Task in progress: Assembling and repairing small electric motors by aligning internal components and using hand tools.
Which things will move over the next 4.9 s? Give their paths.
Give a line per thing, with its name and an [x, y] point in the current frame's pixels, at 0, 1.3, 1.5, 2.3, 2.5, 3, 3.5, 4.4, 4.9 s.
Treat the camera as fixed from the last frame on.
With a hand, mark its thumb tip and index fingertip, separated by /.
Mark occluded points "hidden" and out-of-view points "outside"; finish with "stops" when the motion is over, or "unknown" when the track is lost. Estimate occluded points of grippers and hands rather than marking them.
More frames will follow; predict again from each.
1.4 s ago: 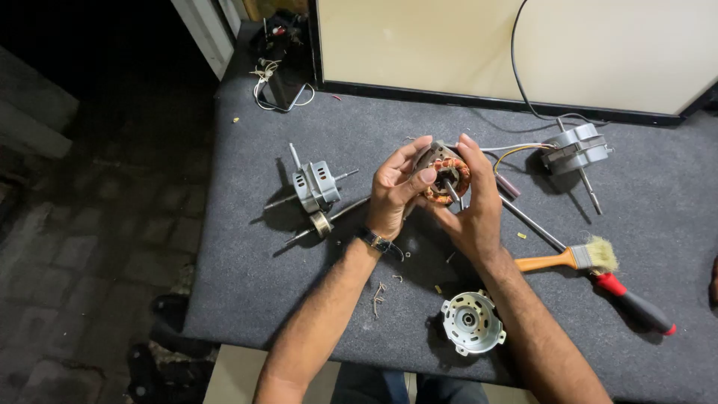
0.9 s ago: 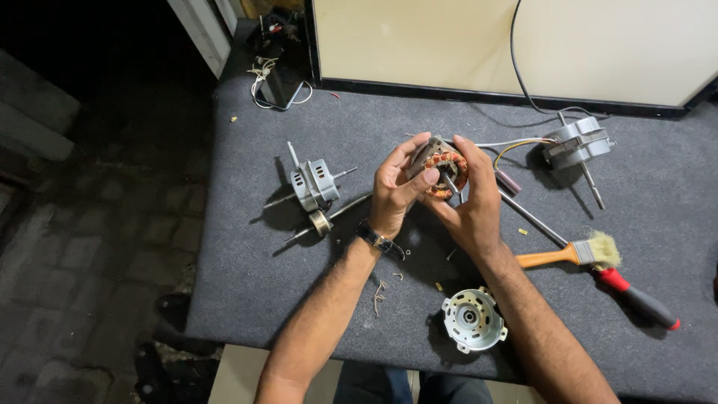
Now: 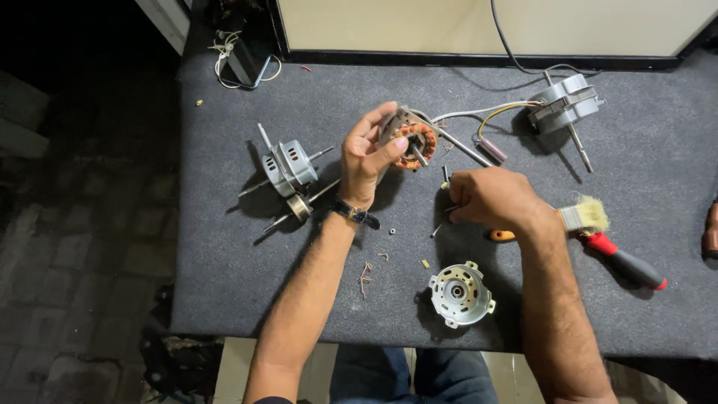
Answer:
open motor with copper windings: [408, 141] [424, 151] [423, 151] [424, 155] stops
left hand: [406, 140]/[393, 104] [438, 174]/[429, 125] [437, 175]/[429, 126] [436, 181]/[434, 128] [435, 187]/[436, 129] [435, 188]/[441, 136] [446, 186]/[441, 143] [443, 175]/[439, 141] [440, 178]/[439, 142]
right hand: [450, 219]/[461, 201] [450, 160]/[457, 154] [448, 160]/[455, 154] [441, 158]/[460, 138] [439, 168]/[452, 145] [439, 170]/[449, 154] [448, 169]/[463, 163] [453, 161]/[455, 160] [450, 164]/[457, 166]

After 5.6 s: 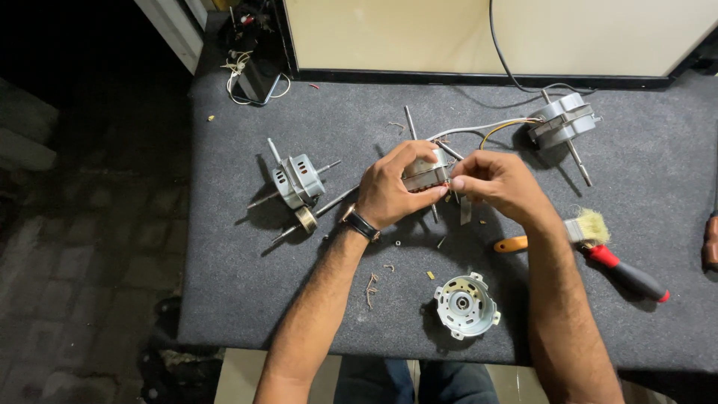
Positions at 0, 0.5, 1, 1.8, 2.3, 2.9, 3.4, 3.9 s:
left hand: [443, 191]/[434, 163] [452, 198]/[447, 176] [449, 197]/[444, 176] [448, 197]/[445, 174] [449, 195]/[445, 174] [449, 194]/[450, 170] [449, 194]/[453, 173] [445, 187]/[447, 165]
right hand: [452, 186]/[455, 177] [471, 154]/[473, 144] [461, 163]/[460, 156] [451, 173]/[451, 166] [453, 171]/[453, 160] [461, 165]/[454, 155] [460, 165]/[455, 158] [452, 176]/[452, 157]

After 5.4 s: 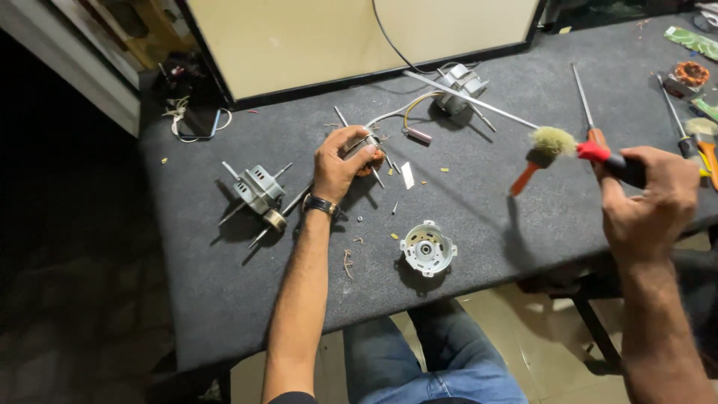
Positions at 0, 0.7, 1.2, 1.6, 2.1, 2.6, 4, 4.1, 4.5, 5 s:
long screwdriver with red and black handle: [583, 147] [535, 215] [500, 287] [498, 288] [496, 288] [507, 293] [499, 290] [498, 290] [497, 290] [494, 295]
paintbrush with orange handle: [537, 159] [501, 198] stops
right hand: [601, 160]/[623, 156] [538, 249]/[537, 233] [507, 315]/[506, 296] [506, 315]/[505, 297] [501, 316]/[502, 295] [512, 321]/[514, 300] [505, 318]/[505, 297] [505, 318]/[505, 297] [505, 317]/[507, 305] [496, 322]/[507, 313]

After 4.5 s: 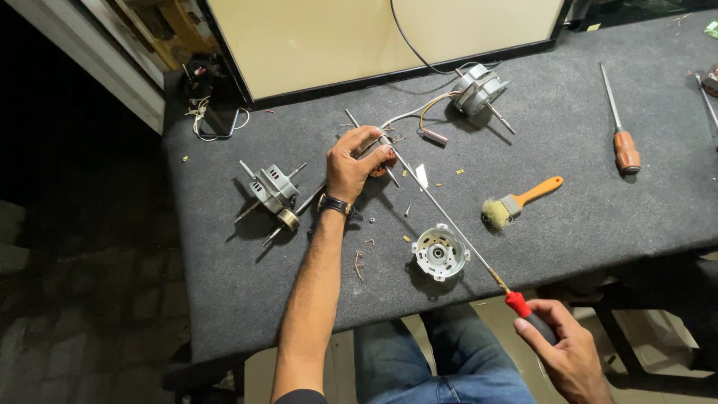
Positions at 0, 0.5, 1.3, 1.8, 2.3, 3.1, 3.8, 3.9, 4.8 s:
long screwdriver with red and black handle: [512, 296] [508, 301] [501, 312] [494, 316] [484, 321] [476, 324] stops
right hand: [519, 324]/[522, 312] [509, 329]/[521, 320] [507, 323]/[507, 330] [496, 319]/[491, 317] [489, 326]/[481, 332] [485, 323]/[460, 327] [485, 317]/[456, 326] [473, 327]/[470, 323] [465, 318]/[458, 316]

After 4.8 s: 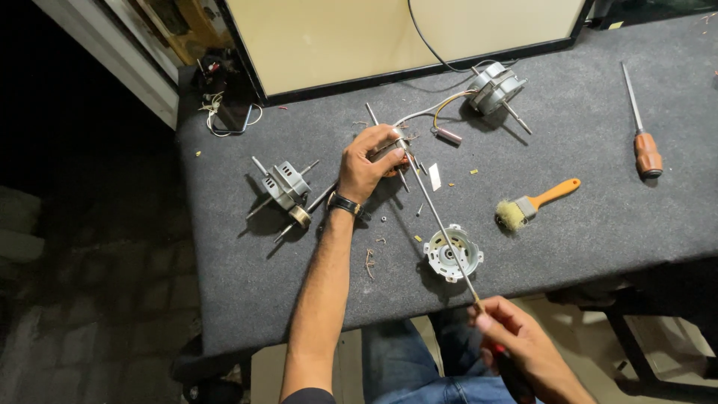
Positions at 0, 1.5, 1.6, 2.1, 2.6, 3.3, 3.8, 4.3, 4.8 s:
long screwdriver with red and black handle: [489, 331] [504, 326] [501, 327] stops
right hand: [478, 320]/[469, 318] [504, 353]/[501, 306] [501, 352]/[496, 306] [496, 349]/[490, 306] [498, 350]/[492, 305] [497, 348]/[490, 304] [499, 351]/[492, 306] [501, 351]/[493, 306] [506, 341]/[496, 316]

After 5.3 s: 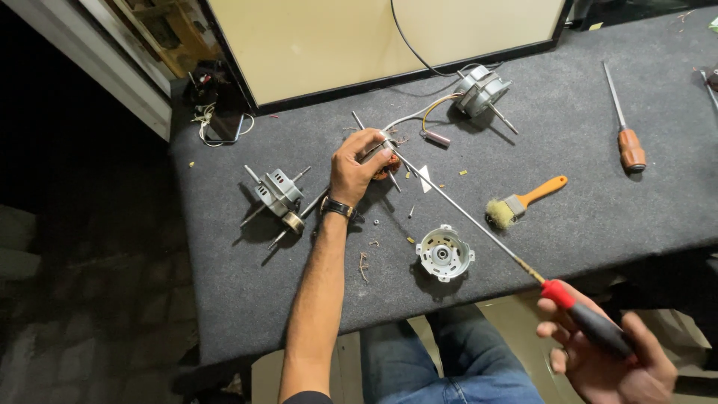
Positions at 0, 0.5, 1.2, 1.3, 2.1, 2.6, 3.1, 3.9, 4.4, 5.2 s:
long screwdriver with red and black handle: [550, 288] [538, 286] [548, 271] [548, 270] [536, 287] [540, 279] [538, 281] [521, 289] [552, 298] [570, 252]
right hand: [630, 319]/[554, 287] [584, 347]/[586, 302] [585, 329]/[626, 296] [646, 345]/[617, 287] [591, 325]/[589, 280] [568, 330]/[598, 283] [584, 322]/[580, 286] [571, 299]/[542, 283] [588, 322]/[580, 301] [597, 272]/[605, 259]

